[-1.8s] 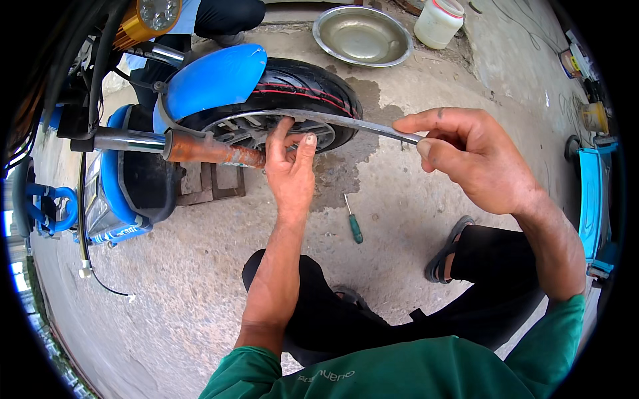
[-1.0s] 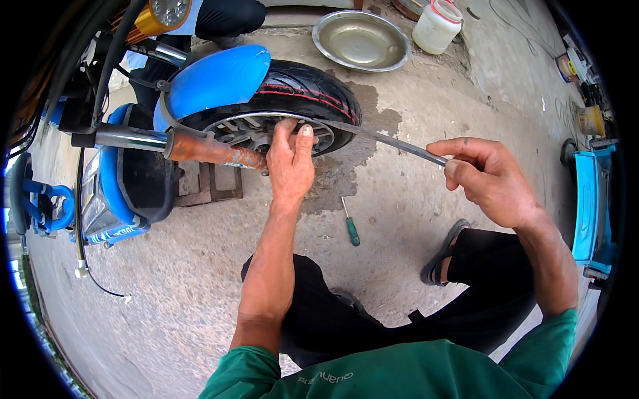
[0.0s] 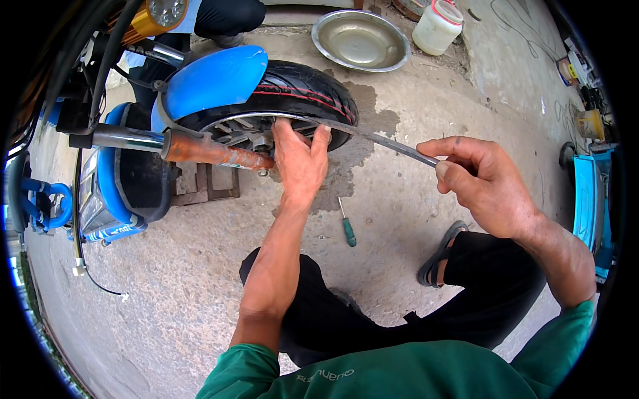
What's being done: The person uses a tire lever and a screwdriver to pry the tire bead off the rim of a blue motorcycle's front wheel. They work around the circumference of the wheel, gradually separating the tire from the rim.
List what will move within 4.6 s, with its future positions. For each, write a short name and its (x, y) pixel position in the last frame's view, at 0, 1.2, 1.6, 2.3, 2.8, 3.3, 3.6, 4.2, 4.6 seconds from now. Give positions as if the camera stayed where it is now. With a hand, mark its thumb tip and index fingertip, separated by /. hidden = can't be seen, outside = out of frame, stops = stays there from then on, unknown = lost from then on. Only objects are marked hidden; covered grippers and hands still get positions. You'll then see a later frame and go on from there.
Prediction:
metal tire lever with red band: (395, 147) (389, 106) (362, 158) (387, 177) stops
left hand: (321, 127)/(291, 113) (324, 126)/(297, 116) (303, 114)/(276, 109) (299, 140)/(271, 127) (314, 123)/(299, 110) (291, 109)/(293, 94) (303, 113)/(297, 103) (308, 102)/(303, 100) (298, 103)/(291, 104)
right hand: (445, 169)/(424, 156) (442, 108)/(421, 104) (409, 189)/(395, 168) (353, 150)/(359, 96) (327, 126)/(330, 72) (314, 119)/(323, 65) (316, 122)/(331, 69) (316, 114)/(333, 82) (314, 117)/(329, 73)

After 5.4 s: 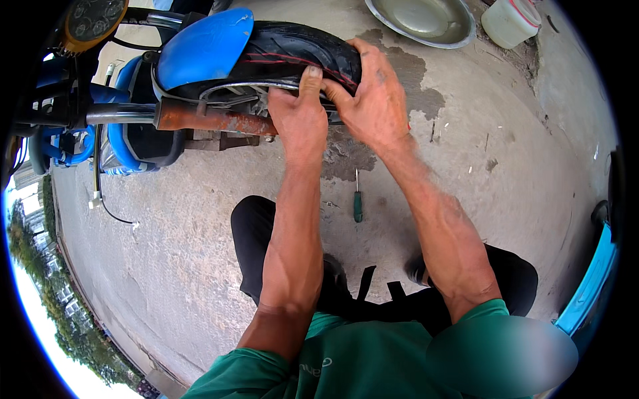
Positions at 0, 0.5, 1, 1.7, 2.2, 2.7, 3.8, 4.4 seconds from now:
left hand: (311, 70)/(307, 65) (291, 59)/(287, 67) (283, 59)/(281, 61) (296, 61)/(287, 62) (274, 58)/(265, 64) (289, 70)/(275, 55) (275, 61)/(260, 57) (276, 71)/(260, 75)
right hand: (324, 83)/(352, 43) (309, 75)/(329, 34) (322, 83)/(342, 33) (315, 76)/(334, 36) (319, 79)/(334, 26) (320, 80)/(342, 31) (324, 78)/(342, 25) (311, 79)/(331, 24)

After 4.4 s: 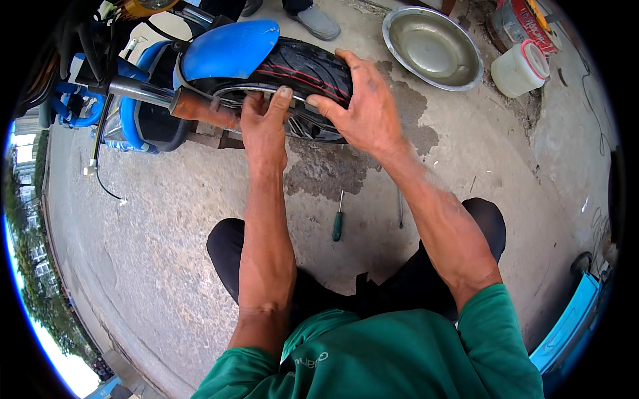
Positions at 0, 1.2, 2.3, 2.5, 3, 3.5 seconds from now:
left hand: (287, 86)/(272, 86) (291, 73)/(278, 74) (313, 105)/(308, 98) (316, 102)/(312, 96) (305, 81)/(301, 84) (315, 100)/(302, 85)
right hand: (316, 100)/(344, 53) (327, 96)/(351, 49) (329, 115)/(353, 65) (333, 113)/(351, 62) (323, 96)/(339, 53) (337, 118)/(367, 74)

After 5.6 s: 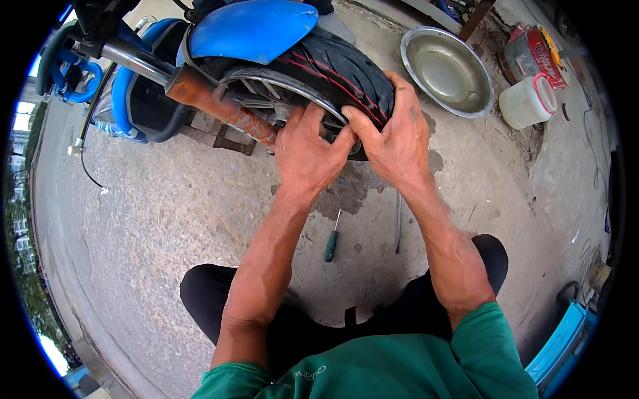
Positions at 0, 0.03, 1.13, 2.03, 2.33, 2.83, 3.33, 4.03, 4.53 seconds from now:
motorcycle front wheel with black red-striped tire: (305, 98) (304, 98) (311, 105) (316, 97) (323, 94) (319, 101) (319, 105) (313, 110) (315, 99)
left hand: (353, 127)/(331, 109) (353, 124)/(331, 108) (350, 171)/(338, 163) (362, 155)/(341, 125) (372, 149)/(355, 123) (376, 149)/(345, 125) (355, 186)/(348, 171) (358, 158)/(339, 139) (370, 139)/(332, 109)
right hand: (348, 110)/(388, 74) (348, 107)/(388, 73) (373, 139)/(400, 95) (382, 140)/(399, 110) (380, 138)/(399, 108) (379, 127)/(400, 98) (381, 118)/(418, 65) (362, 111)/(395, 60) (373, 103)/(405, 63)

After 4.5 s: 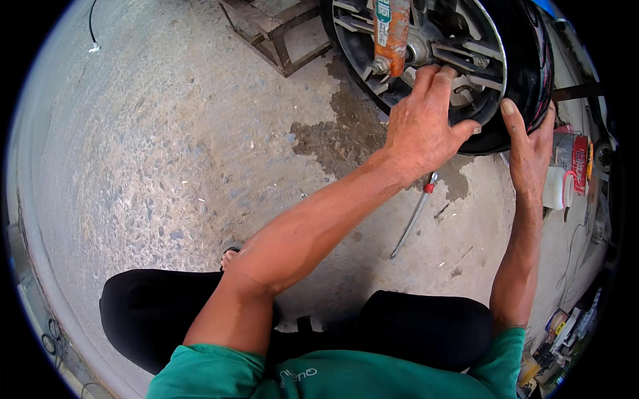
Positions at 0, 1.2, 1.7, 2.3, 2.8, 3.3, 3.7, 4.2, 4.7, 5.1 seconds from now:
motorcycle front wheel with black red-striped tire: (434, 55) (437, 62) (466, 61) (458, 52) (467, 61) (448, 67) (431, 58) (438, 60) (433, 61) (420, 57)
left hand: (467, 129)/(445, 76) (474, 133)/(454, 97) (484, 84)/(456, 45) (495, 85)/(465, 49) (496, 66)/(462, 48) (405, 86)/(390, 66) (464, 126)/(442, 96) (480, 136)/(458, 92) (433, 171)/(420, 137) (390, 170)/(382, 154)
right hand: (504, 100)/(529, 90) (500, 106)/(523, 96) (490, 109)/(521, 89) (494, 97)/(522, 88) (480, 118)/(517, 94) (492, 108)/(520, 91) (501, 100)/(530, 87) (498, 91)/(532, 85) (485, 109)/(524, 96) (454, 145)/(471, 129)

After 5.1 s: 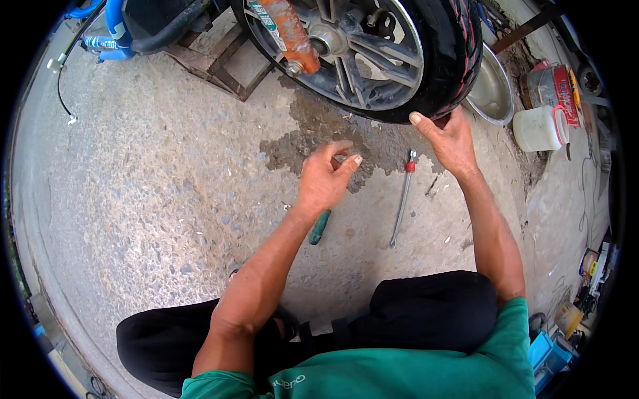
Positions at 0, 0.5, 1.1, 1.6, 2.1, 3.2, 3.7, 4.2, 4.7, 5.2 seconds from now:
motorcycle front wheel with black red-striped tire: (351, 42) (351, 44) (373, 21) (398, 20) (416, 24) (393, 8) (391, 2) (396, 3) (384, 8) (384, 18)
green-handled screwdriver: (321, 221) (321, 221) (321, 221) (321, 221) (321, 221) (321, 221) (321, 221) (313, 219) (332, 134) outside
left hand: (356, 160)/(347, 147) (346, 136)/(334, 119) (363, 91)/(364, 48) (377, 9)/outside (419, 19)/outside outside (369, 145)/(365, 112) (316, 230)/(303, 219) (321, 176)/(295, 110) outside
right hand: (410, 116)/(429, 95) (431, 89)/(462, 53) (415, 80)/(443, 40) (401, 64)/(425, 36) (403, 69)/(435, 46) (410, 60)/(414, 25) (420, 58)/(424, 13) (419, 65)/(421, 23) (414, 75)/(423, 27) (412, 81)/(425, 33)

